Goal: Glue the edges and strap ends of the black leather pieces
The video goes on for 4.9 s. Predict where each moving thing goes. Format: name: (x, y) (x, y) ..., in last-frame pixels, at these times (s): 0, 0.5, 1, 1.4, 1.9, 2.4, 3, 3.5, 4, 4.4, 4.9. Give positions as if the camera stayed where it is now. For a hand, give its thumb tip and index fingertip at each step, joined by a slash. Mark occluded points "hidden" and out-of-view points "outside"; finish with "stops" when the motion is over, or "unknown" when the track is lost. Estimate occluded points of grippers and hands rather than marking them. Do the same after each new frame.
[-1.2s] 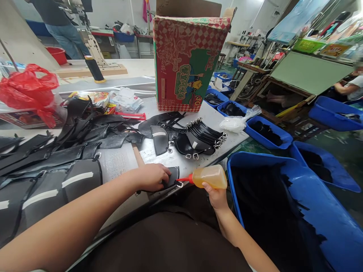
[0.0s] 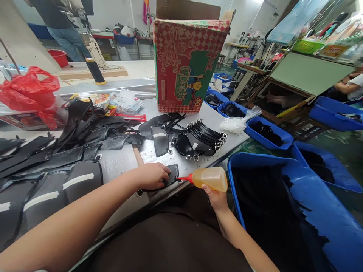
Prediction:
glue bottle with red nozzle: (209, 179) (204, 169) (245, 172) (244, 173) (249, 175) (256, 174) (255, 178) (202, 172) (179, 180) (180, 177) (182, 177)
black leather piece with buckles: (166, 178) (167, 177) (149, 166) (114, 157) (134, 117) (143, 119) stops
black leather piece with buckles: (185, 145) (185, 145) (185, 145) (185, 145) (185, 145) (187, 143) (129, 189) (124, 183) (120, 182) stops
left hand: (162, 185)/(167, 185) (158, 186)/(167, 184) (153, 158)/(163, 152) (118, 141)/(126, 134) (141, 108)/(143, 108) (177, 156)/(179, 155) (142, 166)/(137, 171) (125, 189)/(134, 172) (129, 199)/(136, 176) stops
right hand: (202, 183)/(205, 174) (196, 174)/(202, 165) (244, 175)/(239, 164) (256, 176)/(233, 164) (262, 175)/(241, 166) (268, 178)/(248, 167) (270, 185)/(247, 170) (201, 177)/(196, 168) (171, 188)/(174, 177) (172, 184)/(174, 176) (175, 183)/(175, 174)

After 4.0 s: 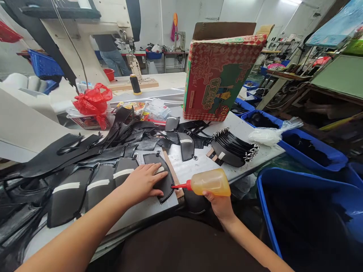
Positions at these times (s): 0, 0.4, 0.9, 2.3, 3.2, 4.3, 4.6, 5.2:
glue bottle with red nozzle: (209, 183) (209, 180) (212, 181) (200, 202) (228, 173) (231, 163) (230, 162) (231, 172)
black leather piece with buckles: (159, 176) (160, 176) (160, 176) (160, 177) (170, 183) (196, 168) stops
left hand: (161, 193)/(166, 174) (161, 193)/(167, 174) (162, 193)/(167, 174) (162, 195)/(166, 174) (164, 187)/(172, 179) (187, 176)/(193, 172) stops
right hand: (202, 189)/(204, 180) (202, 186)/(203, 179) (205, 185)/(204, 178) (192, 216)/(194, 198) (222, 176)/(225, 166) (223, 165)/(226, 159) (222, 166)/(226, 159) (224, 176)/(225, 170)

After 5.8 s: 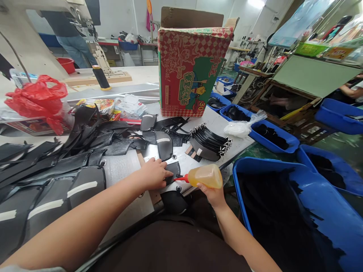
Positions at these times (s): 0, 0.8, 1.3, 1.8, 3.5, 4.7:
glue bottle with red nozzle: (205, 177) (205, 166) (243, 172) (267, 178) (239, 169) (260, 178)
black leather piece with buckles: (170, 173) (169, 173) (163, 170) (195, 169) hidden (150, 145)
left hand: (165, 182)/(172, 176) (164, 181)/(171, 175) (170, 165)/(175, 160) (186, 175)/(183, 164) unknown
right hand: (197, 182)/(200, 173) (198, 169)/(205, 161) (237, 172)/(239, 167) (263, 178)/(259, 171) (247, 172)/(233, 163) (273, 183)/(251, 169)

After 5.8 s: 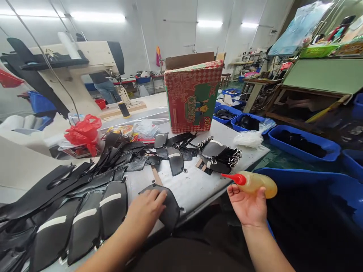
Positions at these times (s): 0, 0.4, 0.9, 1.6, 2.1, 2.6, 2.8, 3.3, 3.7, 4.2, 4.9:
glue bottle with red nozzle: (256, 184) (211, 189) (193, 189) (190, 187) (197, 192) (189, 208) (196, 201) (206, 191) (241, 184) (229, 175) (232, 179)
black leather piece with buckles: (163, 204) (150, 199) (149, 202) (150, 202) (150, 203) (150, 202) (151, 202) (152, 204) (184, 199) (189, 192) (190, 192)
left hand: (159, 206)/(162, 198) (153, 211)/(157, 199) (152, 218)/(155, 203) (153, 217)/(156, 204) (153, 218)/(156, 203) (154, 219)/(156, 204) (154, 219)/(156, 205) (150, 199)/(147, 191) (184, 199)/(191, 198) (180, 194)/(189, 199) (181, 194)/(190, 198)
right hand: (264, 189)/(247, 177) (208, 196)/(208, 184) (187, 198)/(191, 186) (184, 196)/(188, 185) (191, 201)/(195, 191) (184, 221)/(187, 204) (189, 211)/(192, 195) (200, 198)/(203, 186) (233, 185)/(237, 178) (222, 179)/(226, 173) (227, 183)/(229, 176)

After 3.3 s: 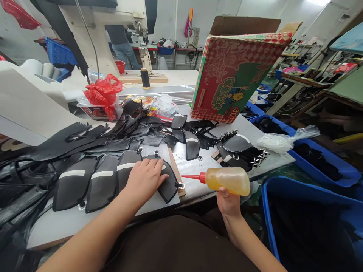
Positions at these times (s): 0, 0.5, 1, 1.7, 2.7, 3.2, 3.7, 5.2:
glue bottle with red nozzle: (227, 181) (265, 184) (249, 171) (253, 176) (256, 188) (249, 178) (268, 179) (330, 205)
black leather piece with buckles: (163, 179) (196, 182) (204, 177) (204, 176) (202, 177) (202, 177) (203, 176) (235, 133)
left hand: (163, 174)/(161, 166) (196, 182)/(204, 183) (193, 176)/(200, 183) (193, 177)/(201, 183) (193, 179)/(201, 181) (194, 179)/(200, 181) (201, 175)/(206, 177) (241, 134)/(236, 128)
right hand: (220, 186)/(224, 175) (257, 183)/(260, 176) (242, 174)/(246, 168) (247, 178)/(249, 173) (245, 189)/(250, 182) (241, 180)/(246, 173) (258, 177)/(264, 172) (326, 203)/(316, 193)

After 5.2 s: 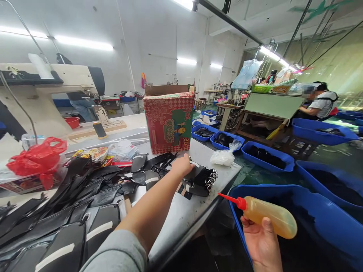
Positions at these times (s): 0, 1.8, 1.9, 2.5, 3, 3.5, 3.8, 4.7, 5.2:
glue bottle with red nozzle: (268, 216) hidden (269, 213) (280, 225) (254, 222) (235, 215) (248, 218) (222, 221) (209, 213)
black leather piece with buckles: (192, 172) (179, 155) (179, 156) (180, 162) stops
black leather piece with buckles: (189, 167) (179, 152) (179, 154) (180, 160) stops
black leather piece with buckles: hidden hidden hidden (186, 187) (168, 229) (165, 240) (165, 240) (161, 220) (162, 224)
left hand: (193, 166)/(190, 161) (177, 153)/(179, 146) (177, 152)/(179, 148) (188, 190)/(190, 185) (163, 223)/(169, 221) (168, 210)/(173, 200) (185, 194)/(188, 193) (164, 238)/(169, 235) (166, 240)/(169, 241)

